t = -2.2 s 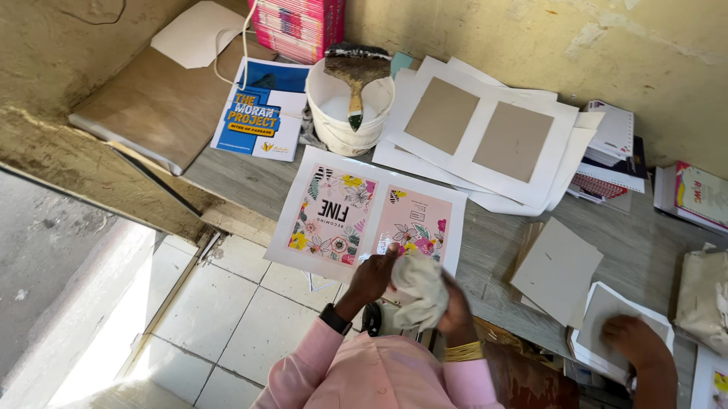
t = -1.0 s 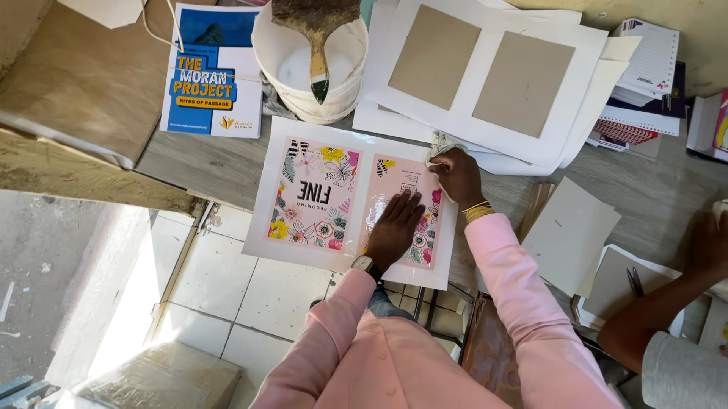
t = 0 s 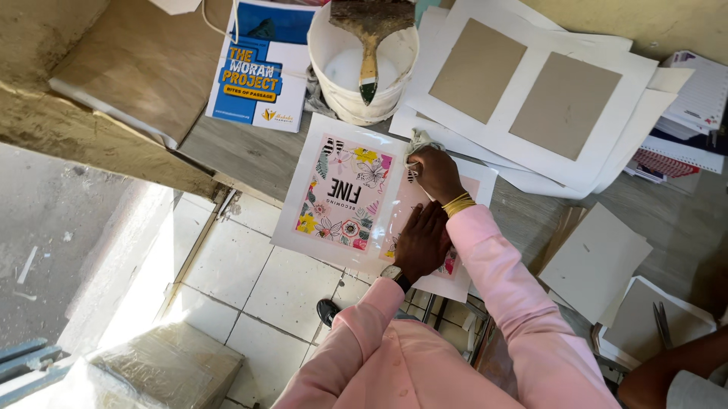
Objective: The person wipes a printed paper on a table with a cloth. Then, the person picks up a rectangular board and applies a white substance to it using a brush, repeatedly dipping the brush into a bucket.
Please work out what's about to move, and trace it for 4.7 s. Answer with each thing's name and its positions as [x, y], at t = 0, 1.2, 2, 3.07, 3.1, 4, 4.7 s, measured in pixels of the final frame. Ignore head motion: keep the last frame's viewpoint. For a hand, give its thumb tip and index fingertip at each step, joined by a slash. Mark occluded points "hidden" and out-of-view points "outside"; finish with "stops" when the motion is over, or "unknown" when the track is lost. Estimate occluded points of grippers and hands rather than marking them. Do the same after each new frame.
crumpled white cloth: [417, 144] [480, 168] [462, 260] [445, 250] [438, 246] [413, 235] [490, 171]
left hand: [462, 239]/[453, 212] [455, 238]/[451, 207] [460, 241]/[455, 208] [430, 226]/[435, 200] [432, 227]/[434, 201] [420, 216]/[432, 194] [430, 231]/[436, 201]
right hand: [412, 169]/[405, 166] [477, 196]/[473, 195] [451, 289]/[446, 284] [425, 277]/[422, 273] [419, 276]/[416, 271] [388, 265]/[386, 254] [474, 187]/[472, 187]

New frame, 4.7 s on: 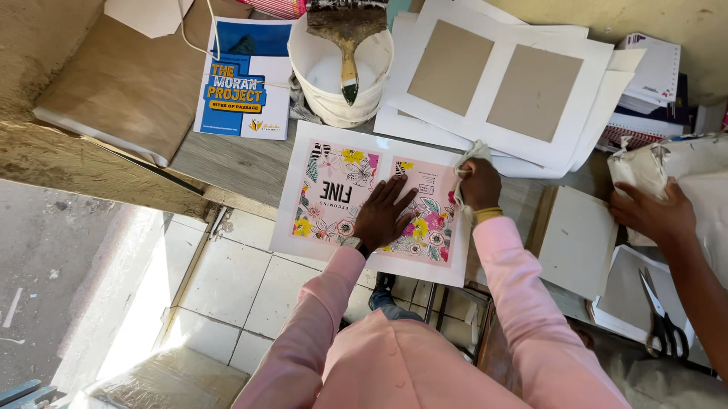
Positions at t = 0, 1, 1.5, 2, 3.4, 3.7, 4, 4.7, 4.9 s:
crumpled white cloth: [473, 157] [460, 149] [399, 140] [376, 199] [366, 222] [376, 191] [395, 141] [457, 146] [422, 136]
left hand: [424, 217]/[426, 188] [426, 226]/[425, 192] [443, 237]/[438, 214] [452, 232]/[435, 243] [447, 242]/[440, 245] [454, 233]/[445, 230] [458, 240]/[446, 212] [451, 236]/[429, 200] [451, 235]/[429, 200]
right hand: [460, 174]/[458, 174] [440, 164]/[440, 168] [387, 170]/[388, 171] [394, 229]/[392, 230] [387, 256]/[384, 255] [389, 222]/[385, 219] [394, 167]/[396, 163] [448, 173]/[452, 170] [409, 167]/[410, 163]

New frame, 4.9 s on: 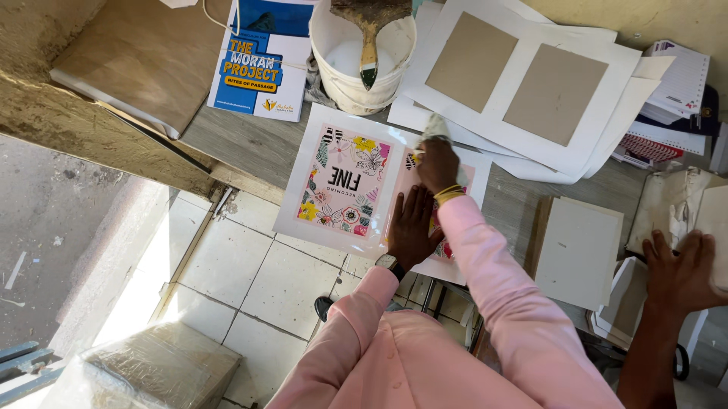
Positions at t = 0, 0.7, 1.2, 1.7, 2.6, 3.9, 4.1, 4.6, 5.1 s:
crumpled white cloth: [435, 130] [479, 178] [461, 190] [412, 140] [455, 236] [442, 137] [402, 137] [448, 193] [477, 191]
left hand: [455, 230]/[437, 194] [443, 221]/[439, 193] [440, 218]/[436, 191] [441, 231]/[435, 214] [412, 208]/[404, 180] [418, 212]/[410, 179] [413, 208]/[409, 182] [406, 208]/[408, 182] [403, 201]/[407, 178]
right hand: [419, 159]/[420, 156] [467, 205]/[466, 199] [458, 221]/[452, 216] [396, 168]/[393, 161] [431, 268]/[435, 260] [421, 159]/[415, 152] [383, 165]/[383, 159] [431, 220]/[436, 215] [464, 215]/[467, 210]

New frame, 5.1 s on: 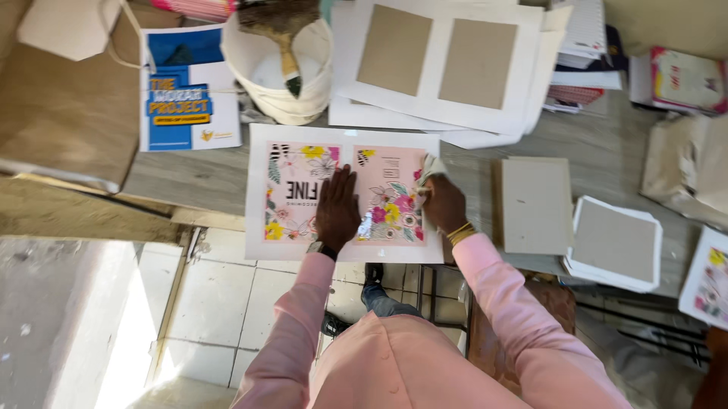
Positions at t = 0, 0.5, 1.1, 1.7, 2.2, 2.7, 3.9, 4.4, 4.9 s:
crumpled white cloth: [430, 170] [347, 164] [380, 218] [412, 217] [394, 218] [427, 161] [431, 198] [407, 136] [419, 137]
left hand: [361, 197]/[359, 174] [333, 187]/[327, 161] [376, 197]/[358, 172] [374, 198]/[358, 174] [371, 199]/[357, 177] [370, 198]/[357, 176] [369, 197]/[357, 174] [360, 195]/[357, 173] [363, 199]/[355, 175]
right hand: [424, 196]/[425, 191] [347, 195]/[342, 186] [379, 244]/[374, 243] [407, 249]/[404, 246] [395, 251]/[391, 247] [420, 188]/[418, 184] [428, 223]/[426, 220] [391, 157]/[391, 147] [413, 165]/[417, 155]

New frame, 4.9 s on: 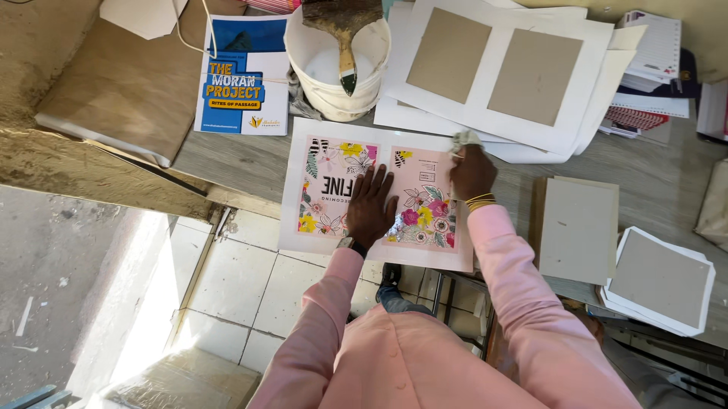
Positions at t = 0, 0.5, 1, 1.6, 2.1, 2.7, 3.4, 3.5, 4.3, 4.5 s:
crumpled white cloth: [464, 142] [400, 131] [469, 183] [406, 211] [448, 224] [459, 231] [471, 144] [470, 141] [416, 223] [473, 224]
left hand: [401, 198]/[397, 173] [403, 198]/[396, 175] [402, 199]/[396, 175] [401, 198]/[399, 172] [397, 194]/[396, 172] [418, 215]/[405, 177] [415, 222]/[407, 179] [415, 220]/[406, 179] [405, 195]/[391, 171] [411, 200]/[394, 171]
right hand: [455, 169]/[460, 160] [394, 163]/[397, 151] [461, 209]/[458, 202] [397, 243]/[389, 238] [452, 257]/[442, 256] [456, 263]/[448, 256] [464, 175]/[461, 166] [458, 166]/[455, 156] [422, 255]/[412, 249] [468, 256]/[467, 249]

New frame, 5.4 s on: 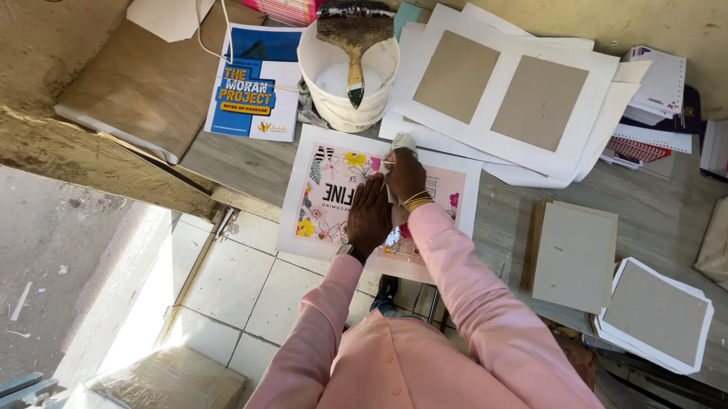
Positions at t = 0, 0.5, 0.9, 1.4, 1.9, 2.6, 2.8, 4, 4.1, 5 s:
crumpled white cloth: [402, 147] [476, 172] [464, 245] [430, 153] [387, 215] [410, 233] [400, 238] [440, 236] [452, 223] [424, 241]
left hand: [396, 203]/[393, 180] [405, 210]/[392, 185] [404, 208]/[393, 184] [393, 202]/[393, 185] [372, 190]/[366, 174] [411, 212]/[400, 183] [407, 207]/[401, 184] [395, 205]/[399, 184] [395, 205]/[398, 184] [412, 211]/[393, 179]
right hand: [382, 176]/[387, 164] [460, 198]/[463, 192] [456, 277]/[454, 274] [414, 182]/[417, 166] [385, 247]/[381, 236] [405, 269]/[398, 259] [397, 270]/[390, 260] [430, 264]/[432, 261] [439, 250]/[442, 246] [413, 269]/[416, 268]

